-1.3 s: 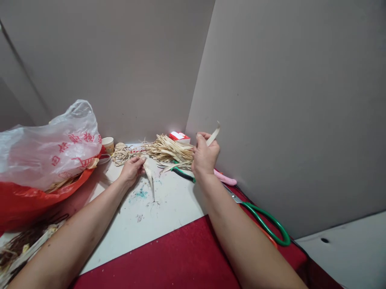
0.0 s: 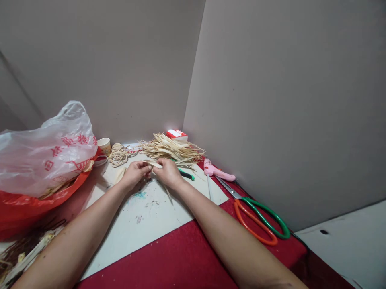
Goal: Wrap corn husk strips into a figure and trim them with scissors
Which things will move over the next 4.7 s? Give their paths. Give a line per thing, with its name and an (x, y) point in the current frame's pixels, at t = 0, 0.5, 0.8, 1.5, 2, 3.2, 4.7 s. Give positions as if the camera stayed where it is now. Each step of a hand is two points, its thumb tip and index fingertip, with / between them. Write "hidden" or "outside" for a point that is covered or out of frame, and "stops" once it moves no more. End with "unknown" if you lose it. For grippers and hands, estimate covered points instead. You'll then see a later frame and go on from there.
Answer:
narrow pale corn husk: (155, 166) (161, 163) (207, 143) (171, 140) hidden hidden hidden
broad pale corn husk: (120, 174) (120, 174) (120, 174) (120, 174) (120, 174) (137, 179) (133, 178)
left hand: (155, 168)/(151, 170) (147, 161)/(143, 161) (139, 158)/(135, 160) (147, 160)/(146, 160) (122, 155)/(118, 157) (139, 165)/(137, 164) (138, 170)/(137, 167)

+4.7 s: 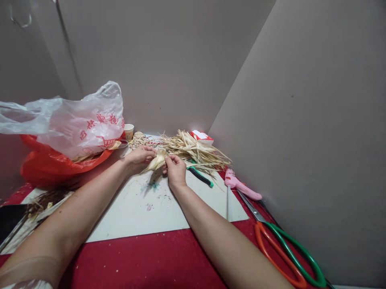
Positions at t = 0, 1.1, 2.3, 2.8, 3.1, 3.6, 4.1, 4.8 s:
broad pale corn husk: (156, 163) (155, 160) (165, 157) (160, 159) (162, 154) (161, 155) (163, 155) (142, 141)
left hand: (158, 158)/(157, 155) (157, 159)/(156, 156) (160, 161)/(163, 154) (160, 157)/(164, 151) (158, 154)/(161, 148) (156, 154)/(161, 145) (159, 157)/(165, 148) (138, 142)/(136, 133)
right hand: (164, 156)/(166, 159) (155, 166)/(159, 166) (170, 156)/(176, 155) (162, 161)/(161, 158) (163, 160)/(162, 157) (170, 155)/(172, 157) (163, 162)/(166, 157) (159, 168)/(155, 166)

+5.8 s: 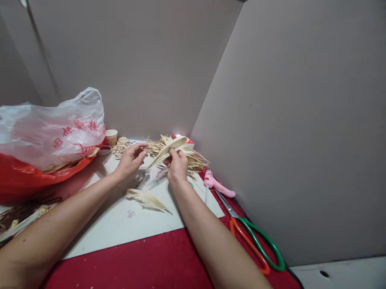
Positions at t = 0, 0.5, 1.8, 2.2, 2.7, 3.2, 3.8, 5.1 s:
broad pale corn husk: (168, 150) (144, 173) (145, 177) (144, 175) (144, 169) (134, 157) (144, 171) (147, 162)
left hand: (148, 153)/(148, 147) (147, 163)/(145, 163) (146, 163)/(146, 163) (145, 159)/(143, 160) (147, 161)/(146, 161) (134, 150)/(130, 153) (149, 164)/(148, 161) (145, 156)/(142, 157)
right hand: (170, 149)/(170, 151) (145, 164)/(149, 167) (150, 164)/(152, 165) (144, 166)/(150, 170) (149, 159)/(151, 161) (177, 142)/(179, 148) (149, 160)/(152, 162) (162, 150)/(169, 157)

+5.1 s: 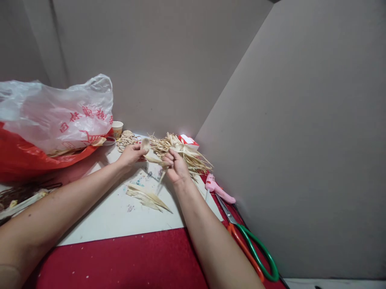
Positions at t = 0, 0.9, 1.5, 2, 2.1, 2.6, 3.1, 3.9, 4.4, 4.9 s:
broad pale corn husk: (152, 157) (145, 158) (152, 169) (152, 170) (153, 169) (151, 159) (151, 166) (155, 169) (149, 151) (181, 149)
left hand: (151, 151)/(148, 151) (149, 149)/(146, 148) (155, 162)/(152, 162) (156, 163)/(151, 163) (155, 161)/(151, 161) (150, 153)/(145, 152) (154, 156)/(149, 156) (154, 163)/(150, 163) (149, 151)/(145, 151) (151, 152)/(148, 153)
right hand: (168, 147)/(175, 155) (197, 136)/(192, 141) (154, 158)/(157, 161) (156, 160)/(158, 164) (159, 161)/(160, 164) (171, 147)/(178, 153) (159, 153)/(163, 155) (155, 160)/(158, 162) (180, 150)/(178, 153) (170, 147)/(172, 148)

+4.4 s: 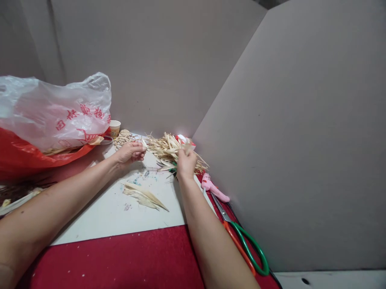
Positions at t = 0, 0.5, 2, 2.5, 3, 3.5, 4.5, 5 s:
broad pale corn husk: (147, 150) (178, 148) hidden hidden hidden hidden hidden hidden
tapered pale corn husk: (145, 197) (145, 197) (143, 166) (134, 161) (138, 155) (141, 151) (143, 150) (139, 154)
left hand: (147, 150)/(143, 151) (149, 152)/(146, 152) (139, 145)/(138, 149) (140, 148)/(137, 152) (141, 150)/(139, 148) (139, 148)/(139, 143) (138, 145)/(137, 143) (139, 145)/(139, 142)
right hand: (177, 150)/(175, 153) (167, 147)/(170, 147) (143, 166)/(146, 166) (136, 154)/(139, 155) (140, 152)/(143, 155) (145, 150)/(147, 149) (144, 147)/(145, 150) (142, 148)/(144, 150)

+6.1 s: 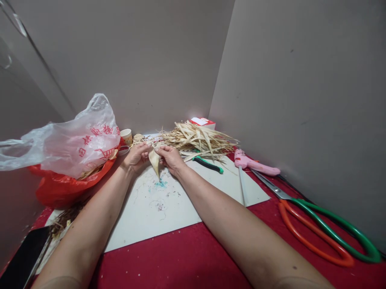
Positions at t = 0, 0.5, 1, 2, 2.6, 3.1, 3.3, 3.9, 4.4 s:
tapered pale corn husk: (154, 161) (151, 150) (155, 156) (157, 162) (134, 146) (149, 153) (156, 157) (157, 152) (138, 148)
left hand: (153, 147)/(151, 146) (147, 144)/(145, 143) (153, 149)/(151, 146) (159, 152)/(156, 153) (133, 141)/(131, 141) unknown
right hand: (154, 149)/(159, 151) (167, 139)/(172, 143) (159, 145)/(164, 149) (160, 153)/(163, 156) (183, 134)/(187, 137) (161, 148)/(165, 147) (156, 149)/(160, 150) (167, 146)/(169, 148) (188, 131)/(191, 135)

